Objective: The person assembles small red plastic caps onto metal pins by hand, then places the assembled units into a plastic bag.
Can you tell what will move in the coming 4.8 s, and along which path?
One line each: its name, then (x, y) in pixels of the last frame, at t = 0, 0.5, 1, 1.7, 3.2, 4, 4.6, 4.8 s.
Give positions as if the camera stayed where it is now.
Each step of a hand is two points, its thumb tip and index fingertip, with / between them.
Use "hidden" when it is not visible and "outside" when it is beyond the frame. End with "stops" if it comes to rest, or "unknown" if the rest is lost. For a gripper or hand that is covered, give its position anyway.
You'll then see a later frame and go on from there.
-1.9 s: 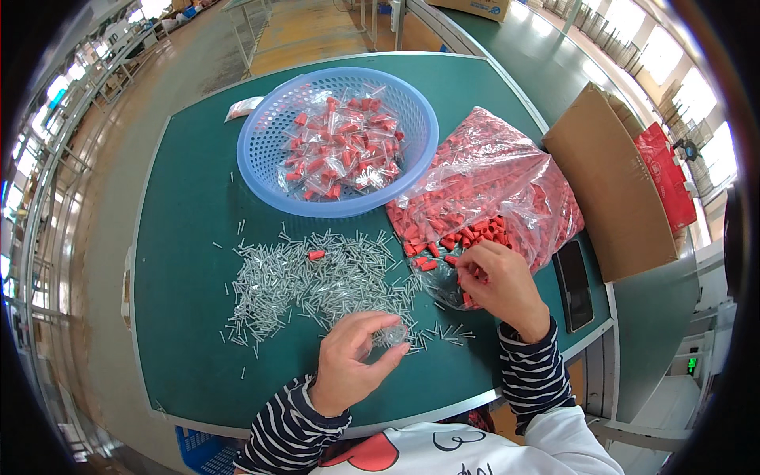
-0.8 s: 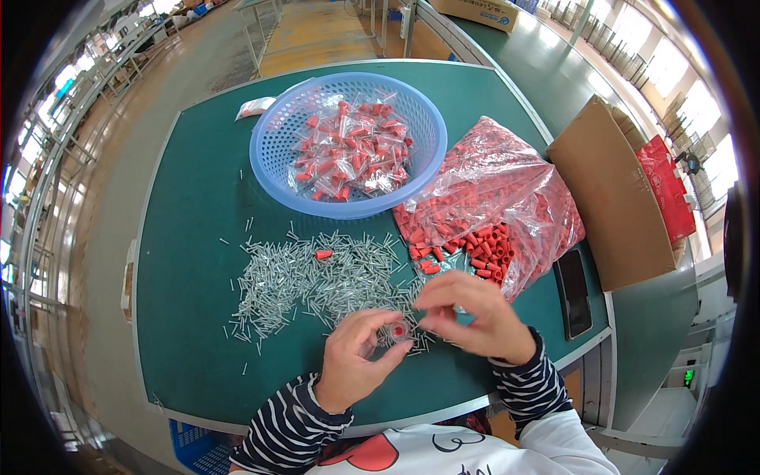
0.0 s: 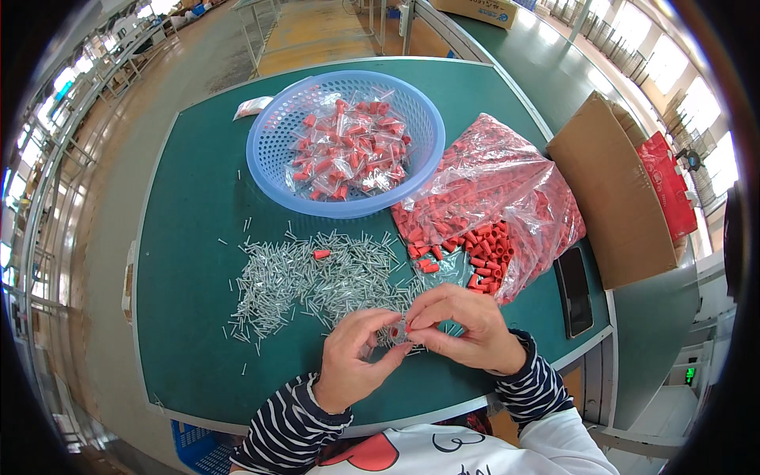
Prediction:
small clear zip bag: (395, 334) (375, 340) (367, 348) (385, 334) hidden hidden hidden hidden
red plastic cap: (394, 332) (374, 340) hidden hidden hidden hidden hidden hidden
small clear zip bag: hidden hidden hidden hidden hidden (374, 333) (388, 327) (384, 344)
left hand: (404, 349)/(396, 317) (405, 348)/(380, 330) (405, 358)/(374, 349) (386, 337)/(381, 329) (404, 348)/(387, 299) (389, 341)/(380, 293) (373, 326)/(373, 332) (371, 324)/(383, 338)
right hand: (415, 341)/(415, 326) (403, 348)/(392, 329) (390, 363)/(387, 348) (402, 337)/(400, 326) (377, 356)/(374, 339) (379, 345)/(380, 332) (396, 324)/(399, 322) (392, 340)/(380, 326)

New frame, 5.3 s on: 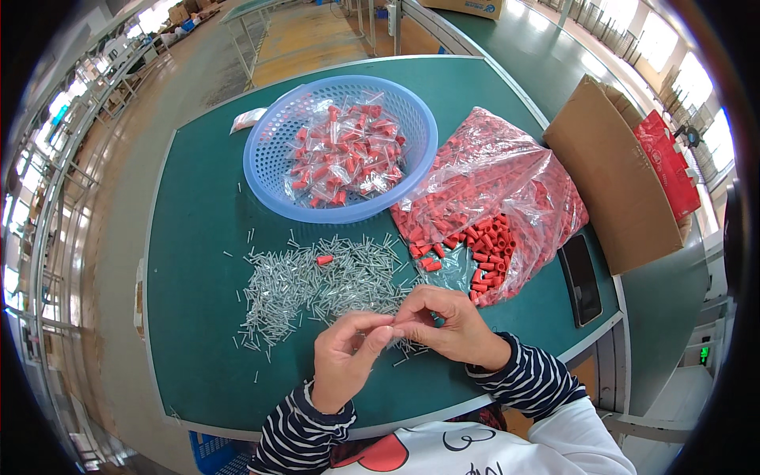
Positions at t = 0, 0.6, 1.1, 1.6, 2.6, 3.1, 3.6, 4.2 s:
small clear zip bag: (387, 332) (388, 326) (386, 328) (384, 331) (381, 334) (384, 336) (365, 329) (381, 332)
left hand: (376, 328)/(382, 315) (387, 336)/(379, 333) (388, 336)/(379, 341) (379, 331)/(378, 331) (393, 348)/(389, 311) (394, 347)/(392, 320) (377, 332)/(368, 313) (392, 338)/(384, 317)
right hand: (398, 332)/(399, 323) (401, 327)/(399, 320) (400, 338)/(400, 328) (397, 337)/(399, 331) (406, 345)/(393, 337) (407, 346)/(390, 340) (423, 315)/(416, 299) (412, 319)/(412, 308)

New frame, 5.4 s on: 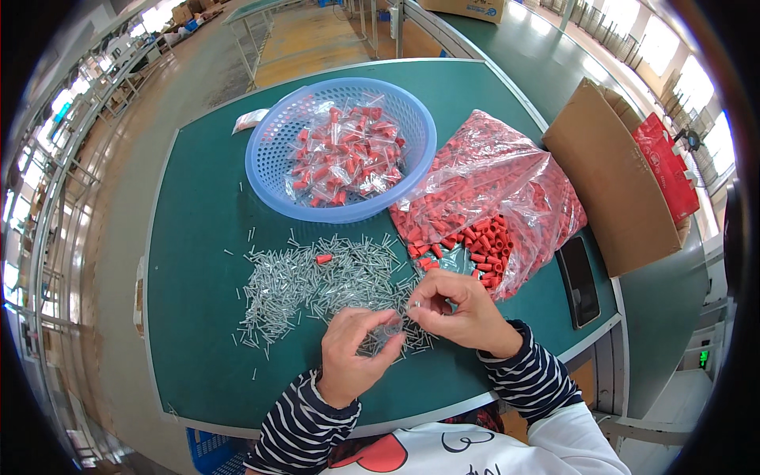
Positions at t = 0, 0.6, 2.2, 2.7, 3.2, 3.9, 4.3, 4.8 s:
metal pin: (414, 306) (403, 323) hidden hidden hidden hidden hidden hidden
red plastic cap: hidden hidden (414, 296) (389, 327) (394, 328) hidden hidden hidden
left hand: (394, 337)/(390, 314) (398, 339)/(391, 317) (399, 340)/(391, 314) (399, 337)/(389, 310) (402, 340)/(392, 314) (394, 338)/(378, 329) (386, 333)/(383, 319) (387, 330)/(382, 325)
right hand: (411, 316)/(414, 309) (400, 339)/(389, 322) (425, 305)/(416, 289) (419, 326)/(404, 308) (418, 327)/(408, 304) (394, 346)/(389, 327) (403, 326)/(402, 319) (404, 331)/(404, 323)

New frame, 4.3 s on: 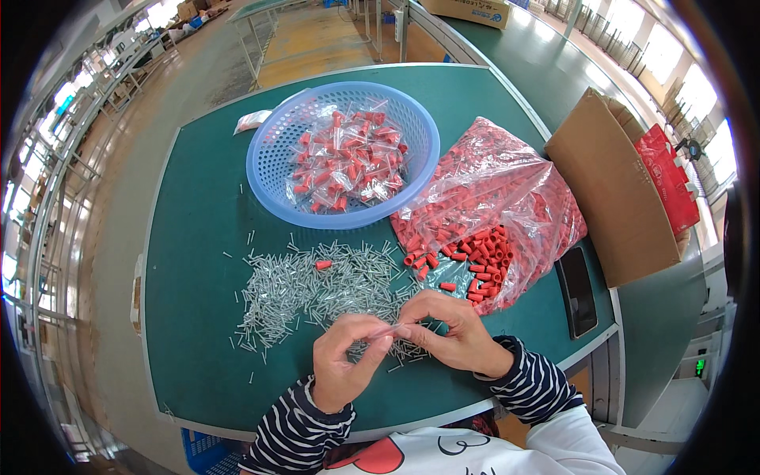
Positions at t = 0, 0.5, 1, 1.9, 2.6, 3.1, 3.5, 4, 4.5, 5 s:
clear plastic wrapper of zip bags: hidden hidden hidden (273, 132) (238, 231) (401, 321) (437, 323) (426, 335) (438, 338) (433, 335)
stack of small red-striped zip bags: hidden hidden hidden (273, 132) (239, 227) (404, 319) (441, 323) (425, 332) stops
left hand: (385, 341)/(382, 327) (385, 338)/(381, 332) (394, 341)/(389, 334) (272, 158)/(266, 145) (221, 234)/(235, 238) (371, 349)/(377, 329) (411, 345)/(417, 339) (430, 342)/(435, 339) (438, 349)/(443, 344) (441, 347)/(439, 345)
right hand: (402, 334)/(401, 328) (402, 340)/(402, 332) (405, 341)/(404, 335) (405, 319)/(398, 317) (401, 342)/(389, 318) (430, 311)/(425, 301) (474, 318)/(485, 296) (443, 357)/(445, 334) (449, 363)/(451, 335) (452, 361)/(451, 338)

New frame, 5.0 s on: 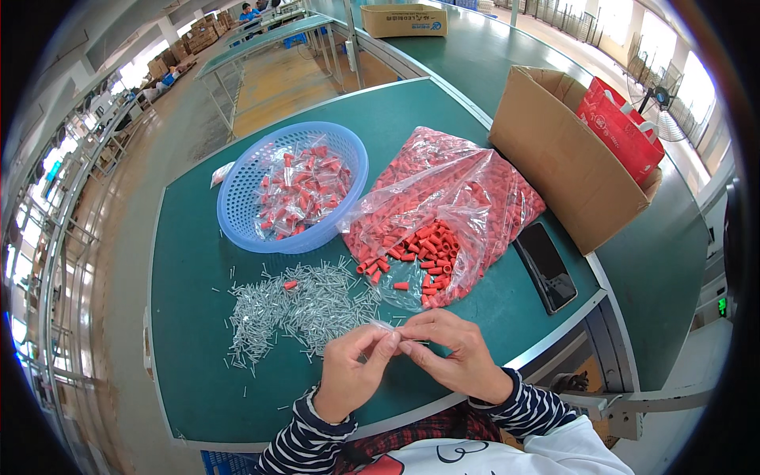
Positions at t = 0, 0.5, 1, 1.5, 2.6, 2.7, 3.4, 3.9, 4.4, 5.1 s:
clear plastic wrapper of zip bags: (386, 329) (381, 323) (384, 330) (409, 327) (431, 327) (436, 329) (443, 339) (439, 326) (435, 332) (432, 338)
stack of small red-striped zip bags: (384, 328) (376, 321) (380, 328) (406, 327) (425, 329) (431, 331) (443, 340) (435, 326) (427, 331) (422, 336)
left hand: (395, 339)/(398, 339) (403, 341)/(396, 350) (401, 350)/(393, 360) (371, 350)/(381, 310) (401, 347)/(408, 332) (414, 345)/(410, 288) (424, 350)/(429, 314) (430, 349)/(392, 295) (418, 329)/(415, 306) (426, 341)/(409, 309)
right hand: (408, 351)/(400, 329) (415, 346)/(420, 339) (415, 344)/(420, 338) (425, 335)/(427, 329) (455, 337)/(439, 328) (466, 332)/(449, 325) (463, 352)/(452, 331) (463, 338)/(456, 322) (458, 347)/(456, 330) (448, 350)/(444, 336)

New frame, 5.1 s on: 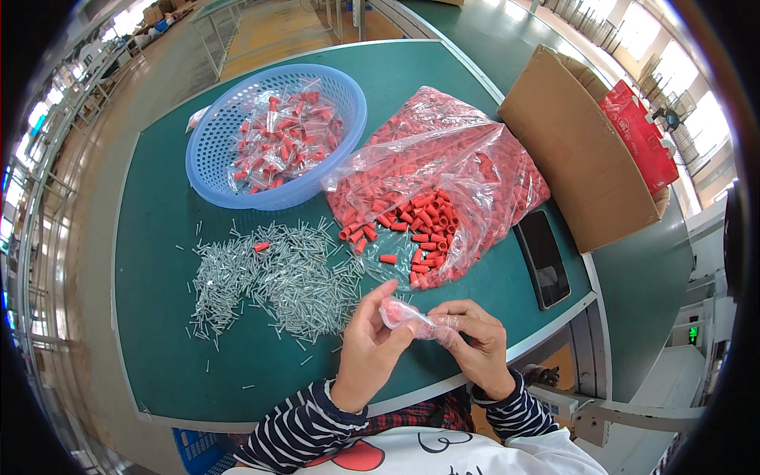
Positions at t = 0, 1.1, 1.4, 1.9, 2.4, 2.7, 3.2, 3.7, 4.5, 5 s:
clear plastic wrapper of zip bags: (418, 322) (417, 325) (414, 324) (414, 325) (412, 320) (411, 315) (407, 323) (427, 319) (432, 307) (474, 300)
stack of small red-striped zip bags: (407, 318) (411, 322) (409, 321) (411, 323) (404, 315) (405, 312) (406, 325) (434, 318) (457, 300) (538, 250)
left hand: (411, 326)/(394, 286) (413, 330)/(395, 282) (412, 327)/(401, 287) (411, 327)/(406, 291) (401, 317)/(394, 284) (409, 319)/(396, 286) (429, 333)/(416, 304) (419, 329)/(414, 315) (410, 311)/(410, 305) (464, 308)/(450, 287)
right hand: (434, 337)/(432, 322) (434, 339)/(428, 323) (435, 336)/(434, 318) (439, 335)/(440, 320) (435, 343)/(435, 320) (424, 343)/(425, 317) (422, 345)/(419, 325) (452, 329)/(450, 314) (474, 304)/(467, 292) (548, 250)/(539, 252)

